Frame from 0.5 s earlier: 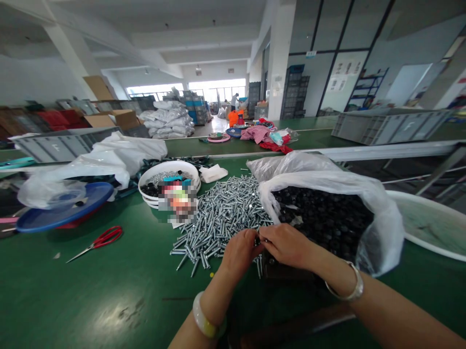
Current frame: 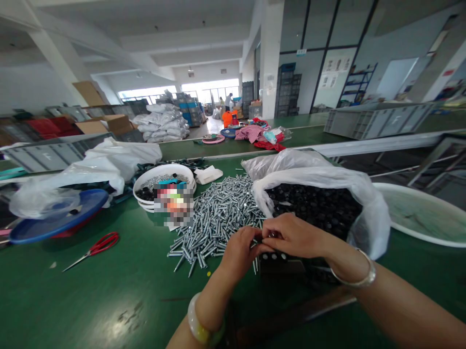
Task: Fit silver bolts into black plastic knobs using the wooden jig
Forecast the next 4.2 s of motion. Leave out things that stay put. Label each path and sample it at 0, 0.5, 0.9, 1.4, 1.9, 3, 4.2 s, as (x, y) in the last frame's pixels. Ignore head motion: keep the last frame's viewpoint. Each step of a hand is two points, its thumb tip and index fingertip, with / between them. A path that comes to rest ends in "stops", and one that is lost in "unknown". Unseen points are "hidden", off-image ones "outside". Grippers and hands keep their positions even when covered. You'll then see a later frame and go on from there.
black plastic knob: (256, 239) (279, 246) (306, 252) (298, 256) hidden hidden hidden
left hand: (267, 241)/(262, 234) (304, 258)/(297, 241) (325, 263)/(318, 246) (305, 263)/(303, 253) (290, 262)/(287, 251) (287, 259)/(283, 250) (284, 244)/(281, 234)
right hand: (265, 240)/(267, 243) (296, 239)/(291, 237) (334, 250)/(323, 248) (330, 256)/(325, 262) (324, 253)/(320, 255) (327, 259)/(322, 262) (317, 274)/(314, 272)

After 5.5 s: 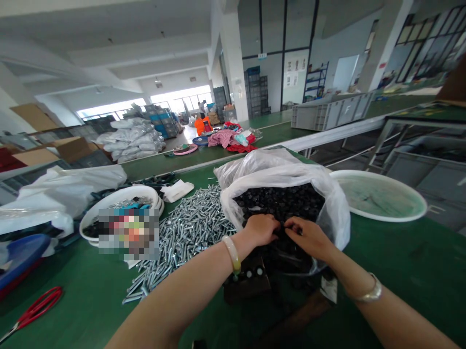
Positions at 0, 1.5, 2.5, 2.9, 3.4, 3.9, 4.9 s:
left hand: (277, 239)/(280, 234) (222, 271)/(220, 267) (194, 275)/(198, 267) (208, 281)/(211, 271) (236, 280)/(234, 279) (239, 280)/(239, 272) (219, 329)/(209, 294)
right hand: (288, 227)/(283, 226) (258, 263)/(258, 271) (282, 239)/(282, 231) (262, 262)/(259, 251) (251, 278)/(244, 274) (254, 282)/(243, 276) (307, 337)/(289, 309)

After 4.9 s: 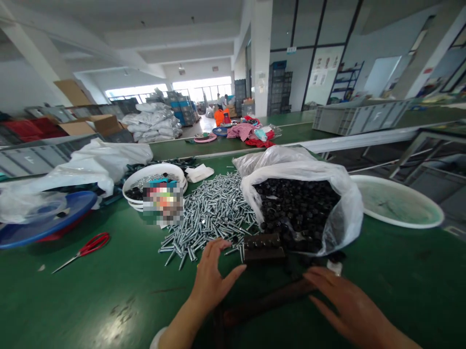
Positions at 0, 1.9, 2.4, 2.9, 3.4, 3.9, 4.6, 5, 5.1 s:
hammer with wooden handle: (268, 302) (298, 259) (283, 261) (248, 276) (212, 292) stops
bunch of black knobs with bolts: (262, 244) (262, 244) (262, 244) (262, 244) (258, 245) (260, 242) outside hidden hidden
left hand: (244, 273)/(236, 250) (245, 259)/(240, 241) (241, 258)/(235, 247) (229, 244)/(236, 244) (254, 254)/(252, 239) (258, 248)/(258, 237) unknown
right hand: (313, 292)/(300, 271) (353, 306)/(329, 272) (329, 300)/(307, 266) unknown

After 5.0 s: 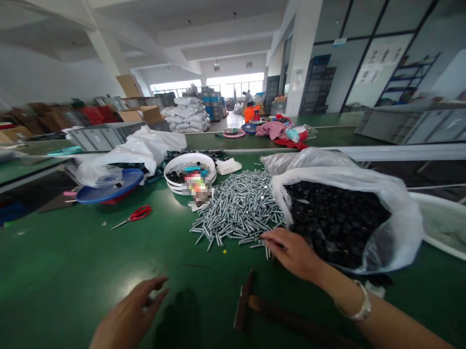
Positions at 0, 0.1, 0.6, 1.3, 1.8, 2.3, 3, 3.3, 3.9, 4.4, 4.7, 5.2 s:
black plastic knob: hidden hidden hidden (269, 234) (253, 217) (261, 224) (261, 226) (260, 224) (275, 245) (277, 246) (292, 249) (292, 249)
silver bolt: hidden hidden hidden hidden (269, 220) (271, 217) (267, 222) (264, 222) (277, 246) (278, 248) (291, 250) (291, 250)
left hand: (160, 294)/(163, 284) (217, 267)/(222, 258) (270, 228)/(270, 224) (275, 232)/(279, 225) (262, 211)/(260, 209) (269, 225)/(264, 219) (270, 226)/(269, 221) (271, 225)/(270, 217) (280, 251)/(279, 240) (283, 248)/(280, 239) (291, 248)/(288, 233) (278, 234)/(276, 218)
right hand: (270, 241)/(262, 237) (307, 229)/(301, 225) (311, 219)/(306, 214) (298, 214)/(295, 212) (280, 218)/(274, 219) (275, 216)/(273, 218) (268, 223)/(273, 217) (266, 217)/(276, 217) (281, 223)/(280, 225) (318, 196)/(316, 189) (325, 199)/(323, 201) (302, 205)/(303, 208)

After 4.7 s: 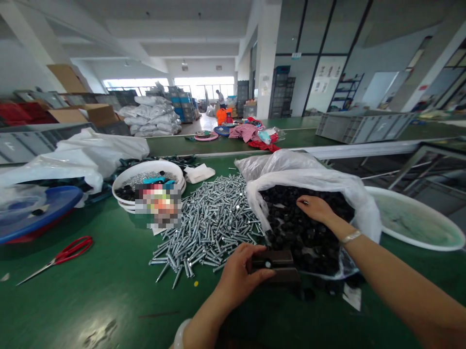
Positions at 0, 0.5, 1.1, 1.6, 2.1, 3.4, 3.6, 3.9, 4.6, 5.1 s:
black plastic knob: hidden hidden (244, 247) (243, 248) (245, 265) (268, 265) stops
silver bolt: hidden hidden (246, 239) (243, 248) (249, 266) (268, 265) stops
black plastic knob: hidden hidden hidden hidden hidden hidden hidden hidden (275, 218) (241, 247)
silver bolt: hidden hidden hidden hidden hidden hidden hidden (300, 206) (284, 215) (243, 247)
left hand: (271, 271)/(267, 251) (256, 254)/(252, 234) (257, 254)/(248, 240) (251, 254)/(236, 227) (252, 278)/(251, 262) (256, 246)/(256, 240) (268, 223)/(268, 214) (281, 204)/(277, 200) (285, 225)/(282, 218) (256, 258)/(248, 246)
right hand: (299, 203)/(298, 205) (279, 213)/(279, 215) (246, 229)/(238, 229) (247, 254)/(233, 239) (272, 232)/(264, 224) (295, 198)/(288, 195) (293, 198)/(288, 195) (302, 198)/(296, 197) (285, 215)/(284, 213) (305, 240)/(295, 218)

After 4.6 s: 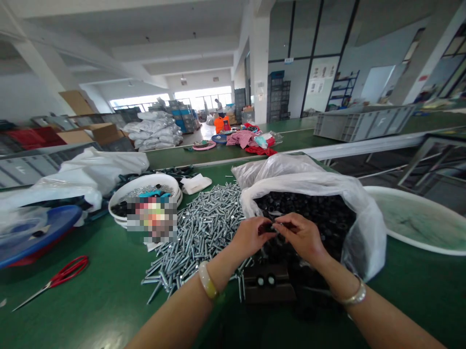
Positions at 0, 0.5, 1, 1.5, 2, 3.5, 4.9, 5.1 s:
black plastic knob: (267, 228) (230, 263) (240, 281) (249, 281) (248, 281) (249, 283) hidden hidden
silver bolt: (275, 225) (232, 262) (244, 282) (251, 283) (249, 282) (249, 283) hidden hidden
black plastic knob: hidden hidden hidden hidden hidden (229, 267) (307, 297) (291, 286)
silver bolt: hidden hidden hidden hidden hidden (234, 260) (320, 300) (321, 299)
left hand: (277, 236)/(274, 228) (245, 276)/(237, 262) (245, 288)/(245, 279) (248, 288)/(251, 275) (246, 287)/(248, 274) (235, 274)/(235, 257) (314, 312)/(315, 286) (297, 296)/(299, 280)
right hand: (275, 225)/(274, 223) (293, 255)/(283, 230) (287, 265)/(278, 255) (294, 207)/(287, 202) (278, 213)/(275, 215) (238, 253)/(238, 258) (321, 289)/(324, 297) (328, 292)/(332, 300)

